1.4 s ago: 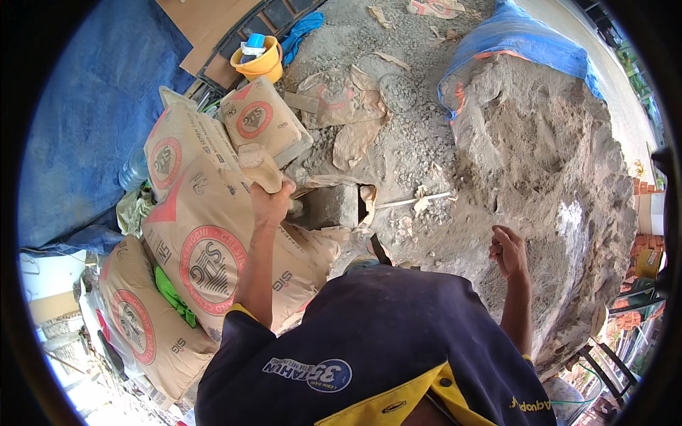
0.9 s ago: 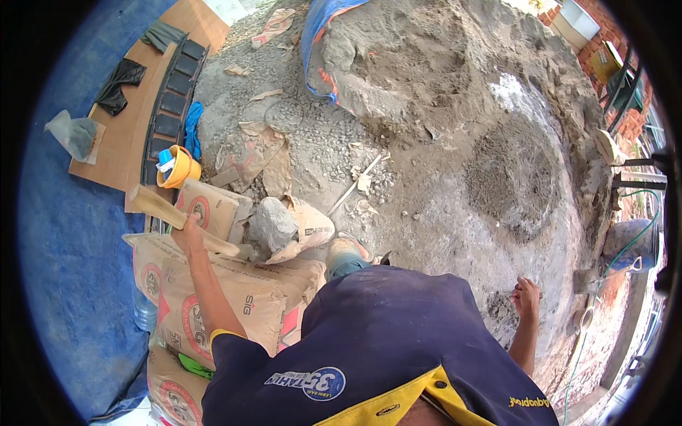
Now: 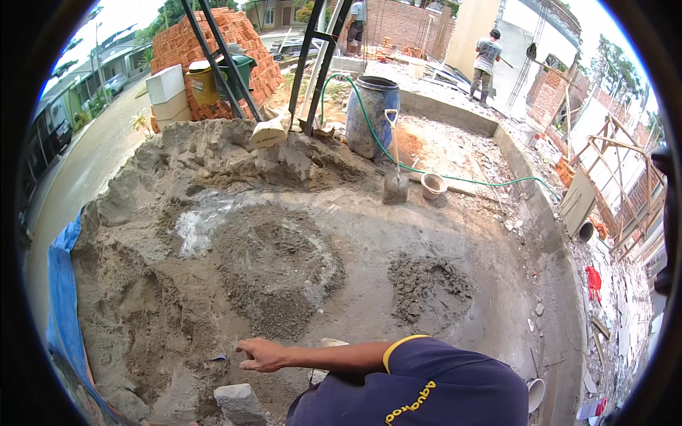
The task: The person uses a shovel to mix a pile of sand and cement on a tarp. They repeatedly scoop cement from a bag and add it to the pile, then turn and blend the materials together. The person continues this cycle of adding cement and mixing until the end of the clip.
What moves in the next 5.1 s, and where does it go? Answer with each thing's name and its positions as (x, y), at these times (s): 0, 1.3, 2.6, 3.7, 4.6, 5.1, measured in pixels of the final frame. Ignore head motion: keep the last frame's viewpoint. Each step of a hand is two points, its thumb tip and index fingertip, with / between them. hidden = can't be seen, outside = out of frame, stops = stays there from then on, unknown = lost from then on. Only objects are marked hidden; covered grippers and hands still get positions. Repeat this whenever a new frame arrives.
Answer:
wooden-handled hoe: (240, 406) (272, 234) (246, 253) (248, 225) (252, 254) (254, 229)
left hand: (186, 421)/outside (282, 425)/outside (243, 298)/(243, 304) (257, 224)/(258, 226) (254, 256)/(255, 259) (270, 221)/(268, 222)
right hand: (243, 367)/(240, 350) (249, 214)/(251, 212) (265, 240)/(267, 242) (303, 247)/(303, 242) (302, 261)/(302, 258) (318, 253)/(318, 247)

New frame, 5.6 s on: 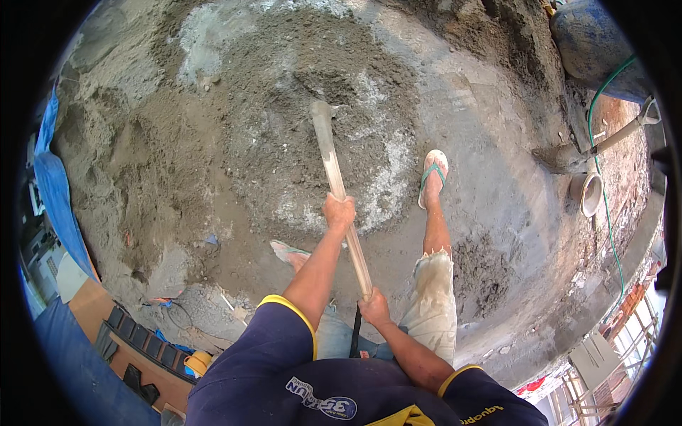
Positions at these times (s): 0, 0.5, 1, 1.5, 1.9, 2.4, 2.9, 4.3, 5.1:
wooden-handled hoe: (337, 186) (271, 97) (337, 217) (289, 177) (249, 114) (282, 222) (281, 205) (268, 222) (292, 220)
left hand: (349, 199)/(339, 199) (294, 116)/(287, 119) (344, 203)/(346, 204) (324, 177)/(321, 180) (268, 115)/(270, 122) (304, 236)/(301, 239) (288, 201)/(284, 206) (311, 226)/(312, 228) (335, 254)/(329, 254)
right hand: (362, 301)/(370, 294) (354, 225)/(362, 215) (356, 312)/(371, 301) (423, 261)/(422, 241) (348, 221)/(354, 209) (364, 331)/(373, 320) (335, 285)/(340, 279) (411, 275)/(413, 262) (374, 313)/(381, 303)

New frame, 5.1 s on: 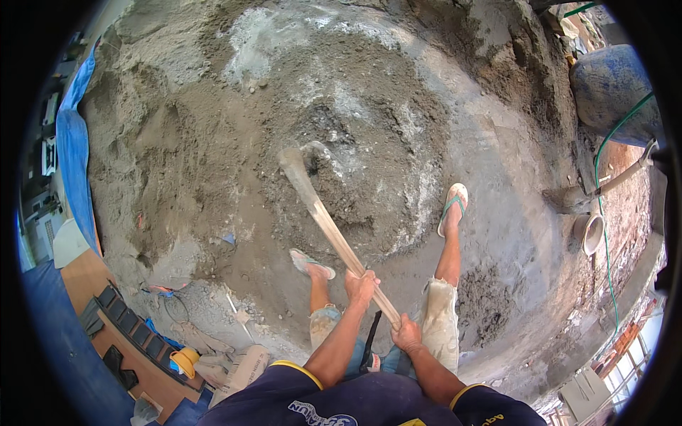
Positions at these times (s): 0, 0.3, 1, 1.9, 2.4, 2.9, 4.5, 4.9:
wooden-handled hoe: (330, 228) (266, 132) (342, 240) (232, 212) (311, 262) (199, 319) (286, 421) (245, 423)
left hand: (370, 263)/(363, 263) (318, 158)/(317, 162) (356, 235)/(354, 237) (218, 187)/(218, 192) (343, 274)/(341, 273) (176, 292)/(179, 292) (280, 416)/(281, 414) outside
right hand: (393, 324)/(400, 315) (369, 230)/(376, 220) (376, 330)/(387, 328) (332, 264)/(334, 253) (398, 335)/(401, 325) (312, 345)/(309, 334) (275, 402)/(276, 395) (241, 403)/(237, 400)

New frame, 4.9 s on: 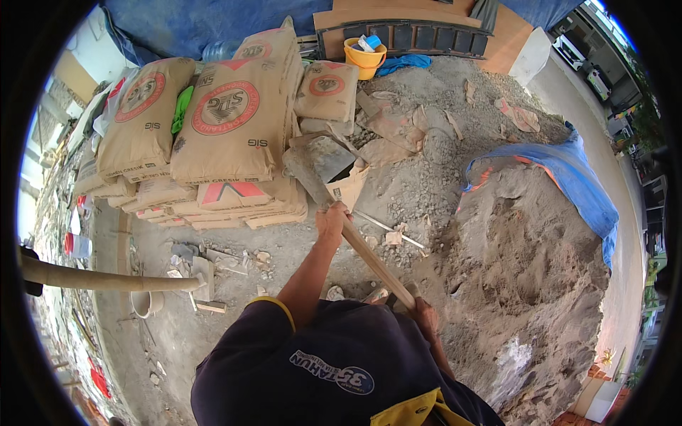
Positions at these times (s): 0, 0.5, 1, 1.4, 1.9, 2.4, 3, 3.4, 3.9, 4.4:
wooden-handled hoe: (339, 217) (358, 180) (366, 175) (358, 177) (362, 182) (373, 185) (353, 164) (333, 112) (327, 100) (311, 99)
left hand: (344, 204)/(342, 205) (355, 165)/(354, 170) (357, 169)/(356, 173) (341, 170)/(340, 179) (353, 177)/(344, 185) (369, 182)/(357, 183) (361, 174)/(356, 176) (363, 135)/(361, 127) (339, 90)/(336, 89) (328, 54)/(327, 55)
right hand: (410, 308)/(415, 304) (439, 239)/(440, 237) (450, 211)/(450, 209) (428, 190)/(427, 188) (408, 195)/(408, 196) (409, 203)/(414, 203) (390, 171)/(400, 172) (361, 113)/(376, 121) (464, 167)/(460, 176) (411, 372)/(404, 371)

